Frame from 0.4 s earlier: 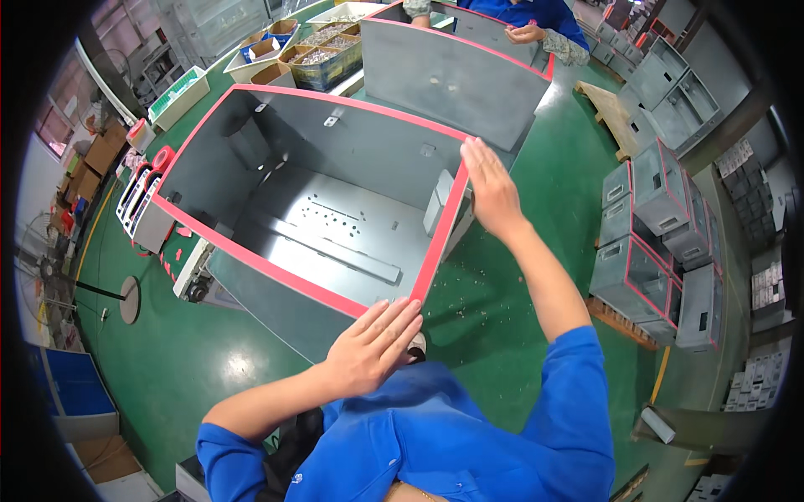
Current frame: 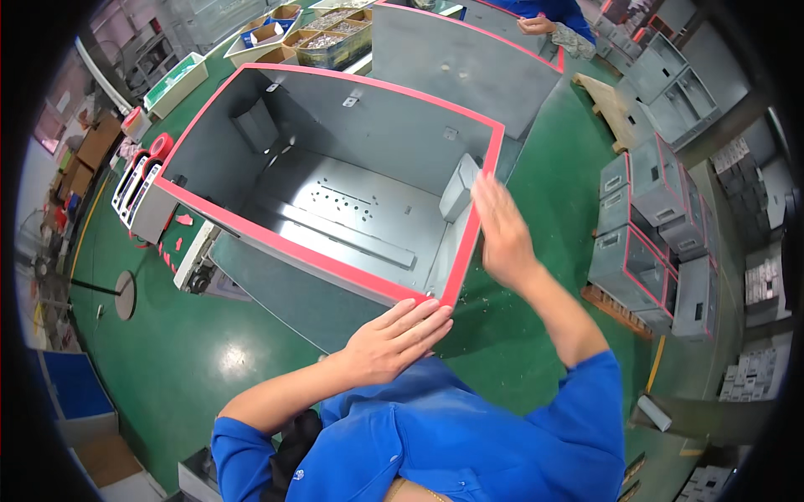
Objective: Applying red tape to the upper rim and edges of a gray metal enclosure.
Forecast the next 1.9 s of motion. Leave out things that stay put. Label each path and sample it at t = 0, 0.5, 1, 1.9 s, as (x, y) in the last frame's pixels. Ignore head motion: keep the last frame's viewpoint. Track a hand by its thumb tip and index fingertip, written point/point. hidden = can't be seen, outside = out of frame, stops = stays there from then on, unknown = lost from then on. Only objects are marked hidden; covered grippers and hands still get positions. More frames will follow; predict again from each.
gray metal enclosure with red-taped rim: (337, 191) (282, 193) (302, 167) (284, 137)
left hand: (422, 351)/(443, 321) (206, 238)/(203, 207) (171, 179)/(163, 156) (206, 169)/(197, 143)
right hand: (491, 219)/(481, 185) (406, 335)/(455, 291) (477, 150)/(516, 136) (465, 280)/(508, 262)

